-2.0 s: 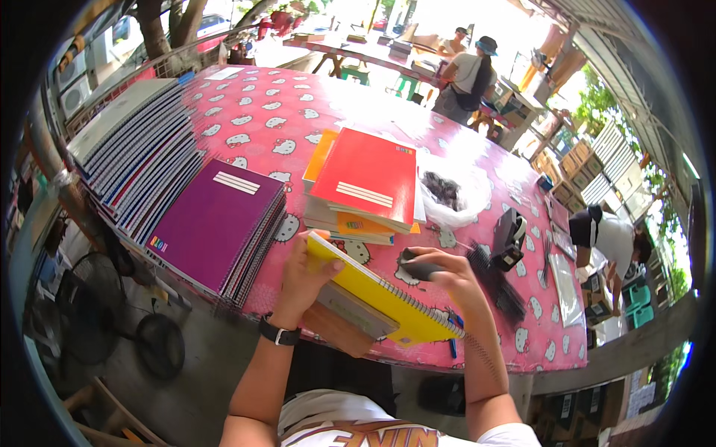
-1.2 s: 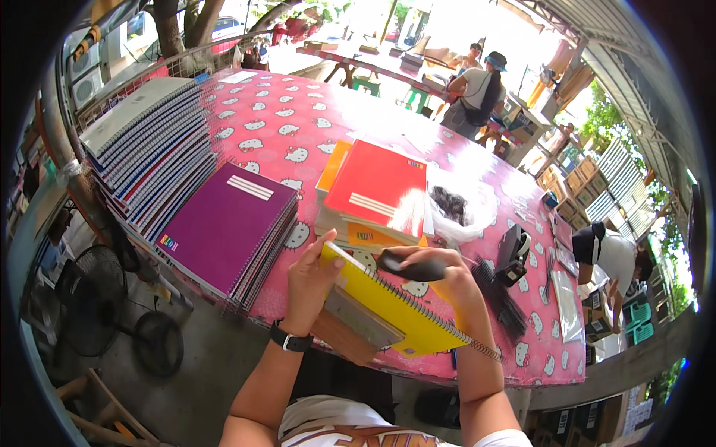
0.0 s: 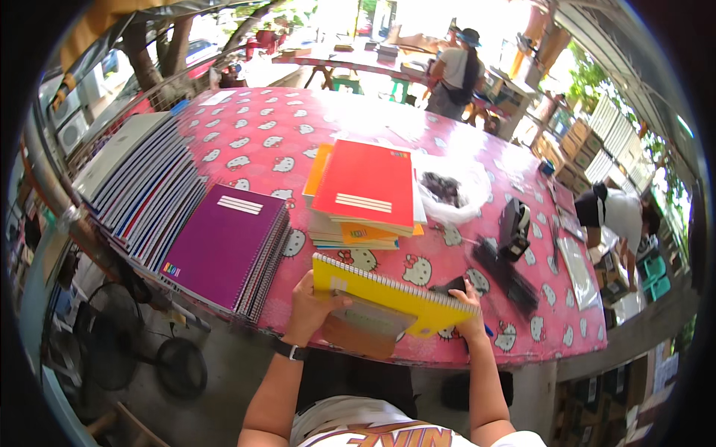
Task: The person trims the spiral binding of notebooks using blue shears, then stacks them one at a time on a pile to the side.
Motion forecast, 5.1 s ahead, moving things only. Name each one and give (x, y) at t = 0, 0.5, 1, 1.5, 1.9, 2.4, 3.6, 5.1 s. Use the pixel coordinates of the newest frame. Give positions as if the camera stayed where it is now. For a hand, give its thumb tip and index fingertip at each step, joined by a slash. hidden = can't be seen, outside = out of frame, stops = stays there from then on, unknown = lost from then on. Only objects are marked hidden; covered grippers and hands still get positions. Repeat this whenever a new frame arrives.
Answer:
yellow spiral notebook: (392, 299) (404, 262) (403, 268) (406, 264) (404, 259) (196, 127) (90, 152) (127, 143)
blue-handled shears: hidden (468, 320) (366, 315) (367, 335) (453, 304) (459, 312) (464, 314) (464, 314)
left hand: (353, 302)/(340, 279) (344, 281)/(335, 272) (340, 287)/(335, 267) (337, 291)/(335, 275) (356, 283)/(362, 239) (138, 140)/(139, 126) (62, 133)/(68, 116) (367, 225)/(368, 194)
right hand: (443, 307)/(454, 291) (465, 331)/(472, 317) (356, 345)/(377, 305) (357, 351)/(358, 320) (444, 320)/(461, 301) (452, 324)/(468, 307) (376, 266)/(379, 230) (426, 317)/(426, 311)

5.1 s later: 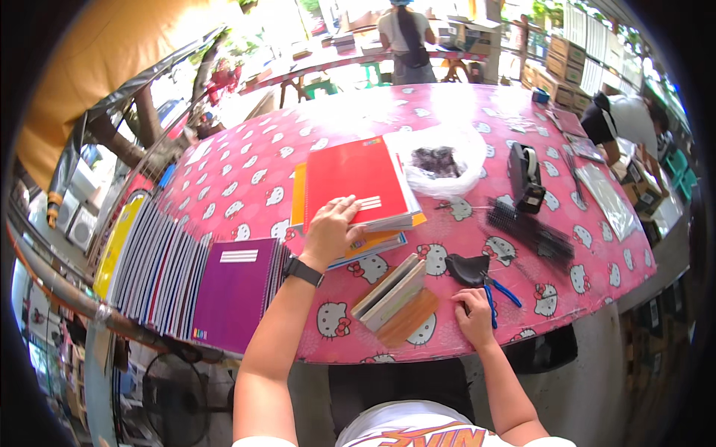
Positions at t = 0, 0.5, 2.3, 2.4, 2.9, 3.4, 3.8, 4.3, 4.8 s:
red notebook: (354, 182) (357, 176) (380, 265) (369, 288) (369, 304) (349, 298) (345, 297) (351, 294) (353, 295)
black spiral coil: hidden hidden hidden hidden (533, 238) (496, 290) (489, 275) (508, 293) (480, 317)
left hand: (368, 232)/(359, 201) (363, 219)/(355, 205) (309, 285)/(296, 264) (303, 288)/(290, 266) (305, 296)/(265, 277) (444, 291)/(435, 268) (442, 292)/(437, 264) (441, 302)/(439, 270) (442, 309)/(440, 303)
right hand: (459, 305)/(457, 299) (459, 307)/(456, 302) (428, 296)/(423, 285) (428, 319)/(424, 302) (513, 234)/(516, 223) (482, 296)/(469, 274) (463, 291)/(456, 281) (465, 307)/(452, 292) (483, 258)/(494, 244)

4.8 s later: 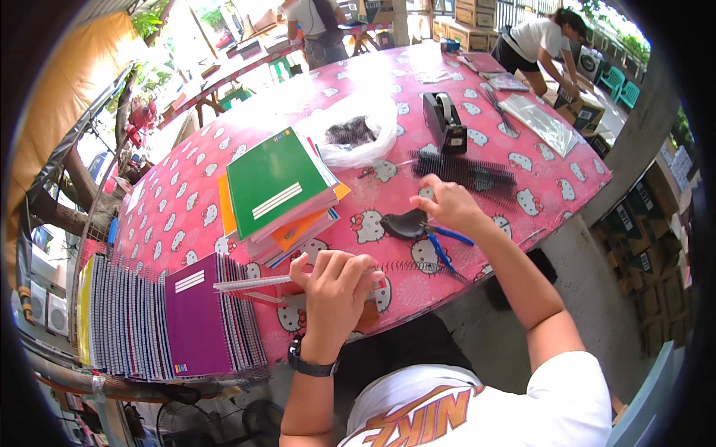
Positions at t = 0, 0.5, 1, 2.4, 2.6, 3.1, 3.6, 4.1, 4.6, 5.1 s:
red notebook: (289, 286) (286, 285) (285, 286) (292, 293) (292, 289) (298, 291) (301, 289) (317, 281) (330, 263) (334, 263)
black rubber pad: (404, 225) (387, 233) (371, 234) (354, 251) (344, 258) (328, 263) (314, 256) (295, 268) (286, 230) (271, 235)
black spiral coil: (416, 267) (414, 263) (414, 263) (404, 262) (403, 266) (386, 269) (368, 267) (347, 276) (318, 250) (311, 257)
left hand: (374, 271)/(369, 266) (378, 271)/(369, 264) (370, 270)/(365, 265) (352, 281)/(331, 279) (342, 280)/(320, 278) (341, 284)/(314, 282) (329, 282)/(293, 264) (268, 295)/(238, 275) (256, 271)/(237, 258) (254, 279)/(239, 267)
right hand: (409, 210)/(419, 193) (394, 256)/(380, 217) (389, 222)/(362, 227) (370, 254)/(369, 240) (365, 250)/(362, 229) (357, 257)/(348, 244) (332, 256)/(328, 244) (315, 271)/(311, 255) (293, 225)/(293, 235) (280, 232)/(277, 245)

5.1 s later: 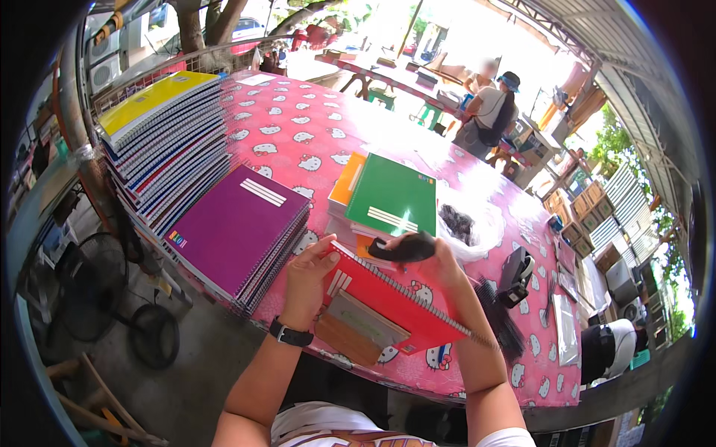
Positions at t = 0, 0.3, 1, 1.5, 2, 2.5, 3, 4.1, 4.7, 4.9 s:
red notebook: (394, 302) (393, 305) (392, 304) (405, 281) (410, 277) (419, 278) (430, 258) (165, 89) (188, 91) (188, 91)
blue-handled shears: (440, 356) (440, 356) (440, 356) (448, 336) (376, 333) (379, 348) (449, 344) stops
black rubber pad: (403, 248) (373, 259) (468, 327) stops
black spiral coil: (403, 287) (404, 296) (395, 286) (399, 267) (396, 264) (401, 266) hidden hidden hidden hidden
left hand: (338, 255)/(333, 234) (335, 256)/(332, 235) (351, 299)/(340, 286) (351, 299)/(343, 287) (344, 298)/(338, 283) (342, 303)/(337, 298) (398, 263)/(405, 246) (167, 99)/(164, 84) (374, 240)/(379, 215) (387, 238)/(390, 215)
right hand: (408, 252)/(382, 253) (389, 247)/(372, 245) (452, 329)/(478, 318) (442, 352)/(445, 333) (357, 359)/(376, 319) (375, 354)/(349, 343) (439, 350)/(459, 337) (435, 355)/(452, 341) stops

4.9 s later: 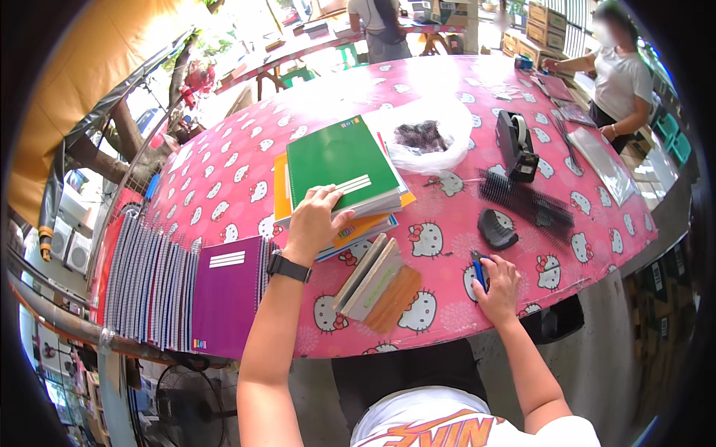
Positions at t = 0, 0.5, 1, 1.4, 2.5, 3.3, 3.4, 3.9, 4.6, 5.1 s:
green notebook: (341, 165) (341, 169) (339, 170) (370, 206) (325, 235) (343, 287) (347, 282) (346, 294) (331, 287) (335, 288)
black spiral coil: hidden hidden hidden hidden hidden hidden hidden hidden (525, 200) (476, 266)
left hand: (351, 213)/(339, 190) (389, 199)/(379, 180) (382, 176)/(369, 177) (285, 248)/(291, 242) (297, 312)/(274, 293) (260, 290)/(264, 281) (257, 276)/(263, 271) (425, 289)/(384, 254) (423, 264)/(410, 236) (425, 267)/(413, 239)
right hand: (476, 284)/(486, 260) (475, 283)/(485, 260) (475, 283)/(485, 260) (481, 258)/(468, 247) (389, 221)/(378, 207) (425, 297)/(410, 283) (469, 246)/(456, 233) (510, 205)/(509, 203) (508, 190)/(506, 169) (450, 265)/(439, 253)

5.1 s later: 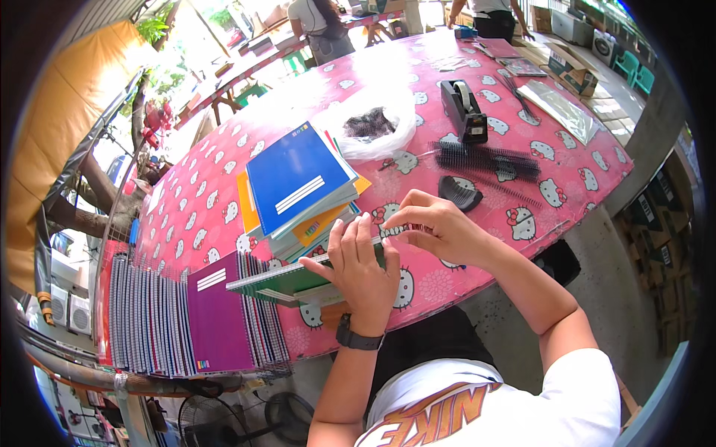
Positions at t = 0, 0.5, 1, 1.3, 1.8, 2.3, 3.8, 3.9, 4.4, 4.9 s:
green notebook: (304, 279) (305, 280) (304, 281) (295, 279) (292, 278) (300, 275) (296, 283) (297, 282) (318, 273) (320, 273)
black rubber pad: (459, 193) (459, 193) (459, 193) (454, 193) (421, 202) (402, 226) (336, 248) (344, 251) (338, 230) (318, 233)
black spiral coil: (431, 229) (431, 250) (422, 259) (427, 255) (414, 250) (414, 247) (355, 263) (371, 260) (374, 246) (330, 260)
left hand: (385, 242)/(367, 219) (392, 252)/(375, 222) (384, 267)/(377, 257) (388, 267)/(380, 264) (393, 253)/(385, 248) (380, 262)/(360, 261) (342, 267)/(293, 244) (343, 267)/(294, 243) (325, 267)/(284, 252) (279, 275)/(234, 265)
right hand: (405, 234)/(391, 225) (408, 257)/(390, 250) (409, 232)/(395, 225) (458, 201)/(471, 184) (418, 216)/(427, 188) (432, 201)/(386, 226) (360, 233)/(334, 243) (356, 240)/(343, 238) (325, 228)/(322, 230) (323, 225)/(313, 239)

